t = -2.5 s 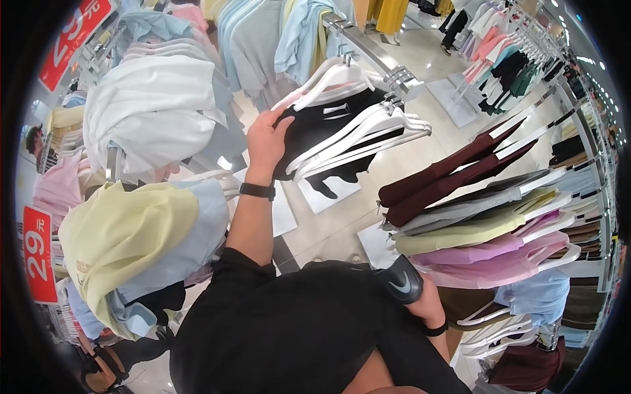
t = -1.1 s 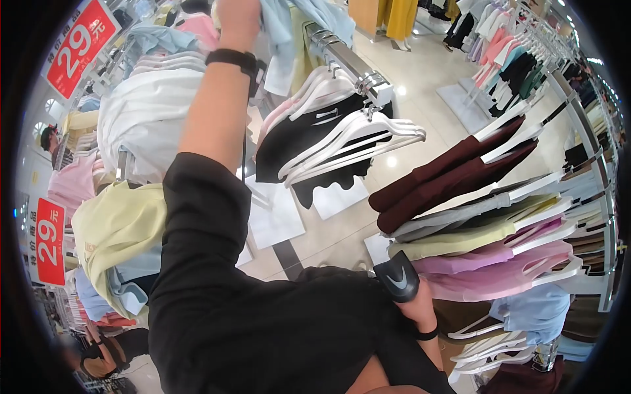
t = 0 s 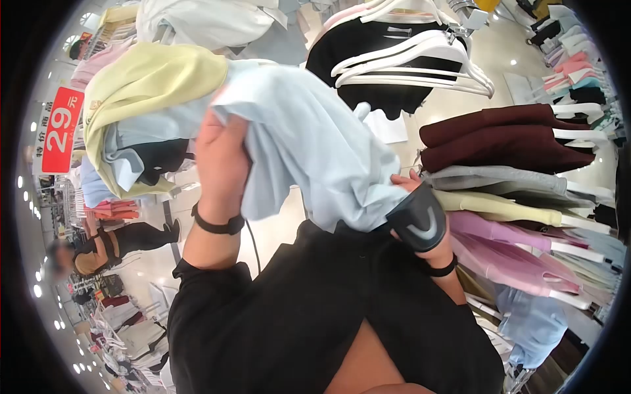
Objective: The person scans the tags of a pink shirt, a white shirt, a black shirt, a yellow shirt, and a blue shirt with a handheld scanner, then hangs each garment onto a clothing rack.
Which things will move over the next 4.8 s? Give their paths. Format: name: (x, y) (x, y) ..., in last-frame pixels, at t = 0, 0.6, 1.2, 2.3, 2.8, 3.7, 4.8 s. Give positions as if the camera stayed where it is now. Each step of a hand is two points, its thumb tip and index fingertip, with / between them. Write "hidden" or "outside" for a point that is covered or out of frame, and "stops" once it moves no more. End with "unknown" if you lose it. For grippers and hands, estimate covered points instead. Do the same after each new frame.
black handheld barcode scanner: (418, 221) (355, 177) (358, 183) (350, 183) (366, 202) (372, 223) (331, 201)
light blue T-shirt with script lettering: (311, 148) (323, 199) (284, 166) (296, 178) (305, 125) (331, 129) hidden
white clothes hanger: (404, 44) (404, 44) (404, 44) (404, 44) (404, 44) (385, 56) (305, 194)
left hand: (243, 106)/(251, 84) (327, 216)/(338, 167) (260, 169)/(267, 152) (279, 159)/(281, 161) (319, 78)/(319, 64) (329, 81)/(327, 79) (248, 209)/(250, 203)
right hand: (390, 228)/(398, 185) (330, 209)/(343, 160) (332, 210)/(348, 163) (335, 206)/(343, 172) (356, 223)/(359, 198) (359, 242)/(365, 218) (319, 214)/(317, 194)

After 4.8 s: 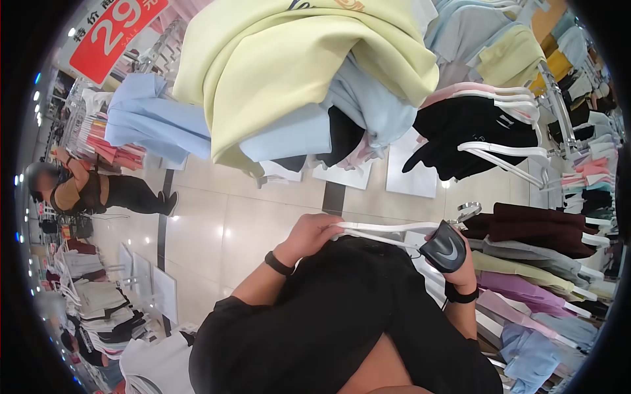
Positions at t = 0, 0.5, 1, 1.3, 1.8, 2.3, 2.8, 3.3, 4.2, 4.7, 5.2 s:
black handheld barcode scanner: (444, 248) (465, 259) (462, 270) (466, 276) (474, 282) (450, 271) (492, 255) (442, 227) (447, 218) (460, 241) (427, 247)
light blue T-shirt with script lettering: hidden (348, 213) (360, 228) (359, 231) (371, 233) (399, 253) (380, 233) (389, 228) (377, 239) (379, 232) (366, 229)
white clothes hanger: (399, 232) (422, 232) (419, 240) (421, 245) (429, 246) (432, 246) (424, 221) (442, 267) (371, 229) (374, 225) (377, 215)
left hand: (342, 230)/(343, 224) (336, 224)/(338, 213) (356, 217)/(358, 211) (357, 225)/(366, 215) (370, 231)/(379, 218) (403, 251)/(414, 233) (381, 221)/(384, 209) (388, 255)/(399, 241) (314, 232)/(326, 219) (325, 225)/(334, 212) (330, 223)/(333, 201)
right hand: (428, 257)/(431, 239) (445, 264)/(456, 245) (445, 271)/(454, 255) (446, 277)/(457, 263) (454, 273)/(462, 259) (426, 273)/(439, 251) (476, 252)/(483, 248) (417, 249)/(430, 232) (435, 242)/(440, 229) (441, 255)/(451, 232) (417, 255)/(424, 230)

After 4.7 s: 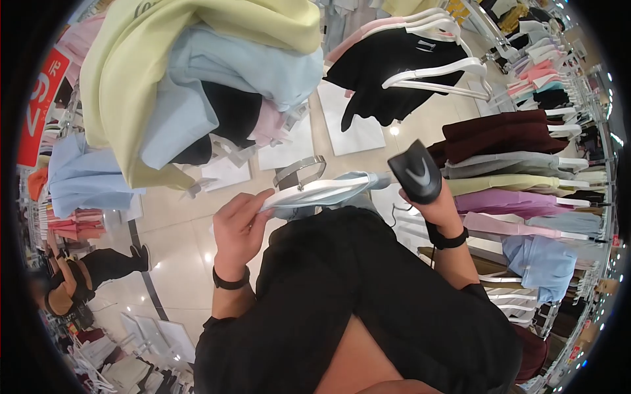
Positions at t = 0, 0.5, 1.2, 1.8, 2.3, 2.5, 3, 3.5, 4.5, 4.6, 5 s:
black handheld barcode scanner: (416, 173) (384, 192) (404, 180) (446, 181) (455, 192) (459, 193) (464, 197) (464, 196) (461, 192) stops
light blue T-shirt with script lettering: (325, 195) (303, 197) (345, 172) (362, 135) (387, 95) (410, 82) (450, 72) (465, 57) (466, 48) stops
white clothes hanger: (315, 189) (320, 179) (353, 158) (352, 113) (369, 87) (394, 71) (439, 53) (455, 37) stops
black T-shirt on a hanger: (389, 71) (389, 71) (389, 71) (389, 71) (389, 71) (389, 71) (389, 71) (389, 71) (395, 46) (395, 47) (375, 46)
left hand: (268, 209)/(270, 192) (273, 204)/(265, 182) (288, 183)/(288, 174) (305, 143)/(301, 136) (337, 109)/(331, 105) (361, 88)/(354, 82) (409, 57)/(405, 50) (426, 44)/(419, 37) (406, 55)/(395, 35) (406, 57)/(396, 38) (419, 78)/(411, 45)
right hand: (402, 194)/(403, 168) (377, 204)/(373, 176) (399, 197)/(396, 168) (437, 194)/(439, 167) (449, 203)/(448, 182) (453, 205)/(452, 182) (457, 210)/(457, 186) (458, 210)/(458, 186) (455, 204)/(456, 182) stops

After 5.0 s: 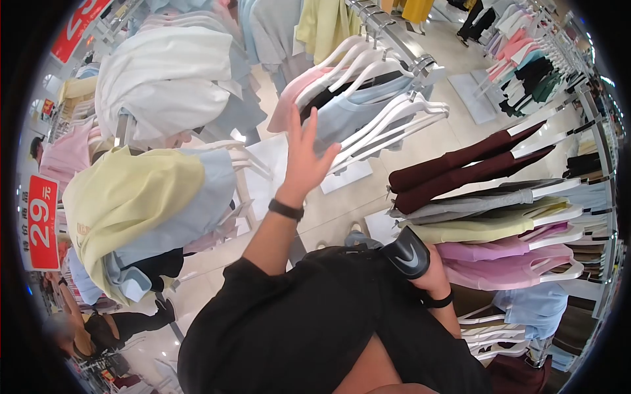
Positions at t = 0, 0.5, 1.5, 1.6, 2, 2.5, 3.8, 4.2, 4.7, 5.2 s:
black handheld barcode scanner: (406, 254) (400, 248) (412, 235) (413, 235) (413, 234) (394, 233) (348, 238) (335, 248) (345, 245) (321, 277)
pale yellow T-shirt with script lettering: (326, 27) (326, 27) outside outside outside (226, 111) (305, 247) (318, 238) (301, 248) (301, 261)
left hand: (335, 143)/(317, 109) (334, 172)/(334, 157) (319, 1)/outside outside outside (133, 145)/(143, 77) (266, 266)/(256, 240) (319, 278)/(307, 244) (284, 248)/(291, 235) (285, 258)/(301, 255)
right hand: (399, 268)/(400, 244) (395, 262)/(395, 240) (404, 249)/(405, 225) (405, 249)/(406, 224) (405, 250)/(407, 222) (376, 242)/(375, 208) (329, 263)/(331, 225) (317, 275)/(316, 234) (331, 267)/(330, 238) (316, 299)/(312, 266)

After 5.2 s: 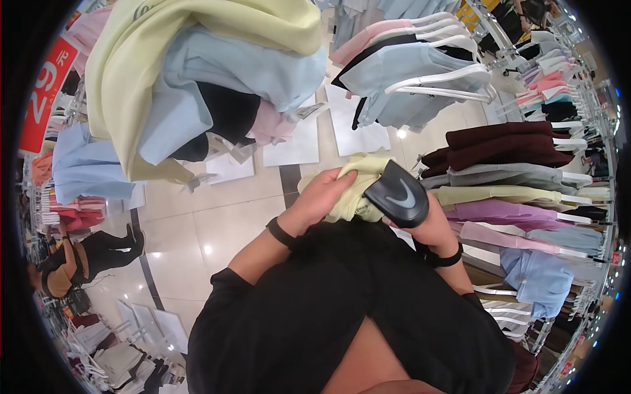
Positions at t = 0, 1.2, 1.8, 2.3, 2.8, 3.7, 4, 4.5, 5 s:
black handheld barcode scanner: (397, 195) (415, 185) (445, 167) (429, 159) (448, 169) (466, 184) (459, 181) (452, 184) (430, 196)
pale yellow T-shirt with script lettering: (355, 187) (362, 182) (361, 171) (359, 166) (356, 135) (405, 110) (399, 107) (386, 106) (342, 157)
white clothes hanger: (452, 76) (452, 76) (452, 76) (452, 76) (452, 76) (449, 60) (452, 63) (436, 69) (378, 106)
left hand: (353, 172)/(366, 175) (350, 193)/(348, 180) (303, 165)/(297, 157) (321, 155)/(321, 146) (355, 112)/(367, 94) (408, 84)/(419, 78) (405, 75)/(416, 68) (388, 77)/(397, 70) (335, 138)/(343, 126)
right hand: (386, 221)/(388, 183) (387, 210)/(387, 181) (420, 188)/(427, 158) (415, 182)/(417, 167) (434, 189)/(437, 176) (454, 199)/(457, 187) (448, 198)/(452, 185) (439, 201)/(443, 188) (417, 215)/(422, 199)

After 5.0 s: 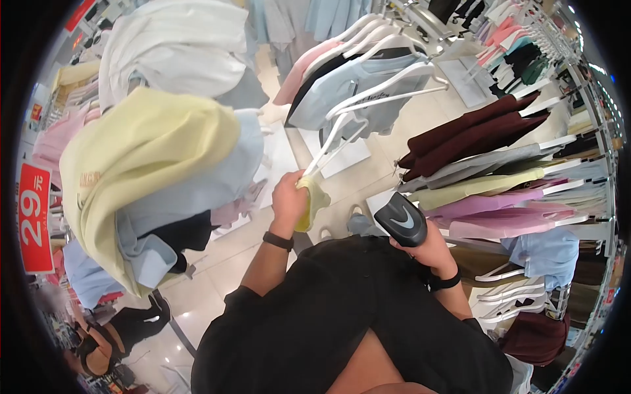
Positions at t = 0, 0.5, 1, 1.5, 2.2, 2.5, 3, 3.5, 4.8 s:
black handheld barcode scanner: (400, 220) (396, 236) (438, 263) (469, 265) (449, 271) (462, 270) (452, 228) (403, 229) (413, 234)
pale yellow T-shirt with script lettering: (312, 202) (295, 267) (306, 292) (327, 256) (430, 287) (404, 265) (354, 283) (333, 301) (344, 295)
white clothes hanger: (333, 138) (341, 214) (378, 245) (404, 231) (412, 234) (422, 244) (378, 242) (381, 288) (341, 273)
left hand: (299, 187)/(304, 172) (279, 263)/(289, 247) (294, 279)/(305, 267) (296, 244)/(296, 226) (411, 293)/(438, 273) (366, 266)/(384, 253) (321, 293)/(322, 280) (310, 334)/(314, 324) (295, 313)/(295, 300)
right hand: (391, 243)/(395, 224) (389, 260)/(389, 212) (422, 288)/(418, 246) (445, 286)/(452, 252) (420, 289)/(427, 267) (442, 287)/(443, 265) (430, 241)/(436, 234) (390, 263)/(393, 238) (413, 262)/(410, 235)

